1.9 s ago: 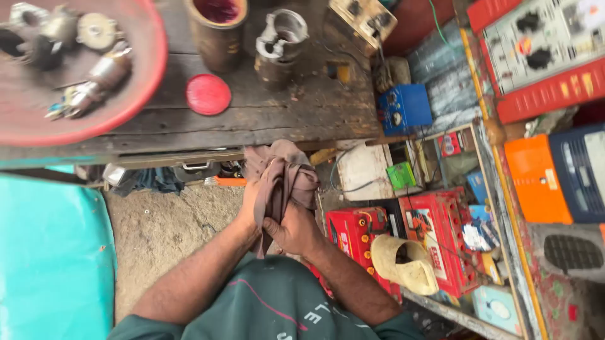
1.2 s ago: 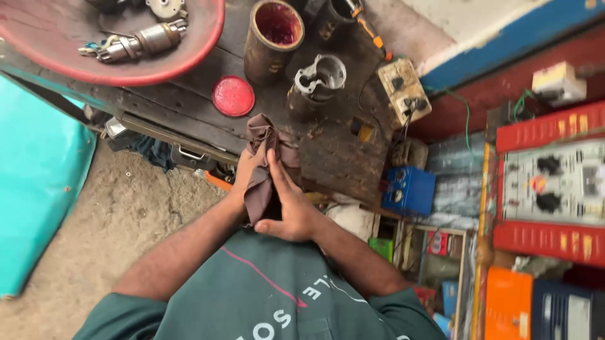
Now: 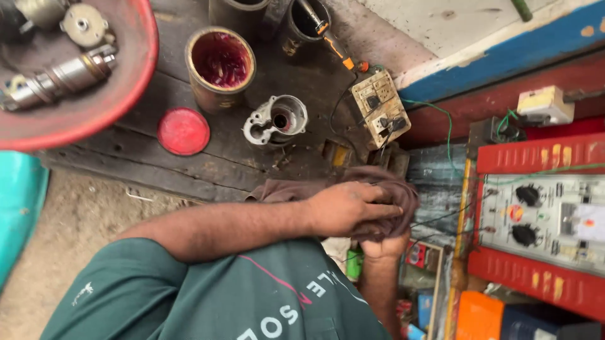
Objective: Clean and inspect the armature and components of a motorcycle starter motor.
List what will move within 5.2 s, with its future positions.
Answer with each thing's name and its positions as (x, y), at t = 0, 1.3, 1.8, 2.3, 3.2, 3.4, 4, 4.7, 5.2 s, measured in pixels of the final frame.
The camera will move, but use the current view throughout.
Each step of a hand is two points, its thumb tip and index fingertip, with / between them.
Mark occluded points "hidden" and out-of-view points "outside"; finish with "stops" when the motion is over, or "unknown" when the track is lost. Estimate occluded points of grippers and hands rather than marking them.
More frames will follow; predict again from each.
brown cloth rag: (364, 196) (350, 189) (393, 241) (405, 274) (425, 239) (407, 224) (343, 158) (279, 177) (279, 179)
aluminium starter motor housing: (276, 120) (276, 120) (276, 120) (276, 120) (276, 120) (276, 120) (281, 125) (288, 137) (286, 136)
small bent wire piece: hidden hidden hidden (322, 159) (310, 106) (303, 101) stops
left hand: (370, 243)/(401, 207) (378, 220)/(383, 210) (300, 183)/(308, 175) (311, 172)/(307, 161) (319, 113)/(314, 107) (355, 134)/(345, 112) (281, 143)/(268, 116) (272, 154)/(275, 137) (267, 153)/(276, 140)
right hand: (391, 215)/(381, 202) (409, 212)/(398, 206) (478, 328)/(450, 289) outside (464, 272)/(451, 265) (463, 262)/(452, 255) (332, 178)/(341, 127) (296, 162)/(293, 153) (298, 163)/(297, 148)

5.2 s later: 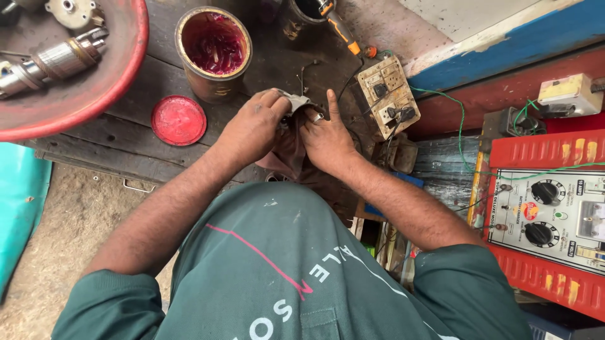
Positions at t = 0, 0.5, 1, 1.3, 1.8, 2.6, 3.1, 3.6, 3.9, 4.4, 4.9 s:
brown cloth rag: (288, 153) (289, 155) (320, 154) (303, 146) (300, 165) (299, 168) (298, 164) (297, 167) (309, 168) (342, 146) (323, 138)
left hand: (279, 123)/(288, 109) (285, 142)/(289, 111) (266, 123)/(270, 96) (274, 129)/(281, 99) (274, 124)/(294, 95) (276, 121)/(296, 95) (277, 120)/(299, 95) (282, 122)/(304, 99) (283, 123)/(304, 99) (277, 129)/(293, 90) (283, 130)/(293, 95)
right hand: (308, 135)/(307, 119) (301, 148)/(299, 133) (342, 140)/(337, 127) (300, 146)/(302, 116) (301, 160)/(299, 135) (301, 157)/(301, 126) (304, 146)/(309, 122) (293, 151)/(305, 141) (294, 149)/(294, 142) (363, 149)/(353, 130) (334, 127)/(333, 119)

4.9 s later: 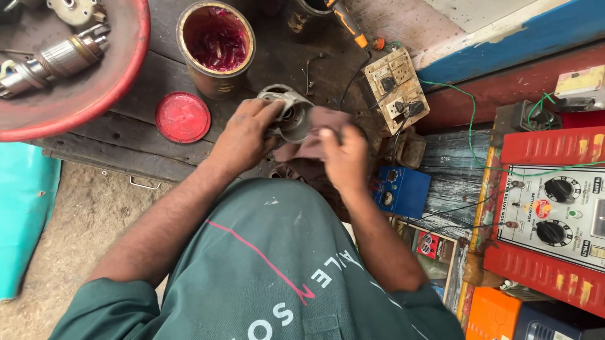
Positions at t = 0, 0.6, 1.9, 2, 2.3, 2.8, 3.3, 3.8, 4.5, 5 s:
brown cloth rag: (314, 144) (297, 154) (298, 164) (295, 167) (291, 164) (306, 163) (296, 172) (289, 168) (275, 157) (298, 165)
aluminium starter motor housing: (288, 113) (288, 110) (293, 111) (297, 115) (292, 113) (278, 112) (264, 121) (263, 122) (263, 111) (276, 113)
left hand: (272, 137)/(281, 101) (274, 137)/(290, 109) (284, 141)/(297, 110) (286, 141)/(301, 113) (281, 141)/(295, 113) (254, 124)/(268, 92) (248, 128)/(272, 95) (248, 124)/(270, 95) (251, 128)/(272, 99) (255, 125)/(266, 94)
right hand: (325, 133)/(324, 124) (305, 153)/(308, 144) (307, 149)/(307, 142) (304, 151)/(304, 145) (299, 145)/(294, 133) (341, 159)/(342, 155) (276, 131)/(276, 125) (282, 158)/(268, 115) (285, 145)/(284, 130) (320, 168)/(327, 161)

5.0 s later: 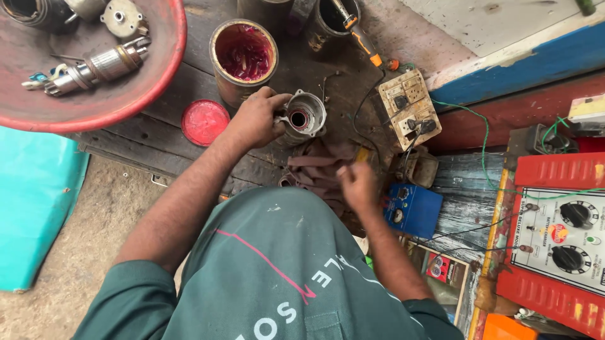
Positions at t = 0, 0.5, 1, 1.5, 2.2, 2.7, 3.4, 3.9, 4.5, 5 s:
brown cloth rag: (317, 168) (322, 169) (209, 138) (144, 134) (437, 199) (372, 192) (357, 190) (349, 187) (349, 195) (357, 203)
can of red grease: (244, 59) (244, 59) (244, 59) (244, 59) (257, 75) (217, 8) outside stops
round red lid: (205, 122) (205, 122) (205, 122) (205, 122) (205, 122) (205, 122) (205, 122) (218, 119) outside outside
left hand: (280, 125)/(292, 97) (285, 159)/(269, 118) (249, 182)/(229, 146) (111, 168)/(111, 140) (275, 116)/(268, 110) (234, 42)/(229, 53) (240, 63)/(238, 42) (232, 144)/(213, 82) outside outside
right hand: (338, 172)/(345, 166) (334, 195)/(339, 182) (261, 198)/(258, 175) (170, 235)/(154, 168) (434, 219)/(460, 197) (378, 209)/(384, 190) (360, 211)/(366, 190) (354, 206)/(357, 186) (354, 214)/(358, 192) (363, 216)/(369, 196)

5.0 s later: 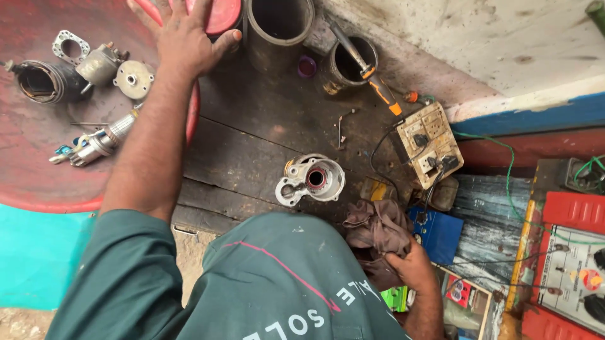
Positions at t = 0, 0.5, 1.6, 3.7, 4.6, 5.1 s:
brown cloth rag: (378, 236) (373, 196) (475, 268) hidden hidden outside
round red lid: (203, 11) hidden hidden (115, 45) stops
wooden tool drawer: hidden hidden hidden hidden (138, 229) (122, 225)
left hand: (237, 31)/outside (384, 243)/(393, 186) (324, 252)/(331, 235) unknown
right hand: (385, 252)/(391, 228) (396, 245)/(411, 220) (522, 329)/(530, 308) (251, 274)/(252, 259) (351, 244)/(296, 235) (282, 280)/(278, 264)

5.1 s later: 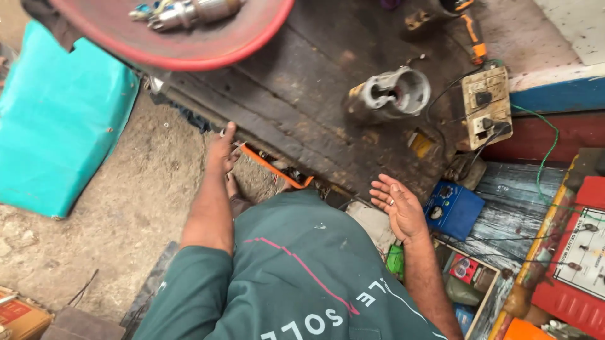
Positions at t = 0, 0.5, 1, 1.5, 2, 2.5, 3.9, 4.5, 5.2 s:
wooden tool drawer: (213, 121) (209, 144) (211, 155) (211, 156) (206, 159) (211, 163) (196, 164) (183, 175) (177, 158)
reddish sandpaper strip: hidden hidden (187, 127) (187, 127) (240, 141) (301, 158) (350, 211) (369, 221) (328, 222)
left hand: (231, 124)/(232, 129) (211, 163)/(208, 166) (203, 199)/(199, 193) (210, 191)/(192, 192) (211, 190)/(196, 192) (197, 187)/(191, 188) (194, 178)/(177, 184) (195, 184)/(217, 192) (239, 192)/(240, 194)
right hand: (393, 186)/(381, 177) (322, 199)/(323, 183) (277, 197)/(278, 185) (245, 181)/(245, 171) (215, 133)/(217, 131) (312, 183)/(310, 176) (366, 196)/(372, 182) (388, 216)/(399, 212) (353, 217)/(366, 211)

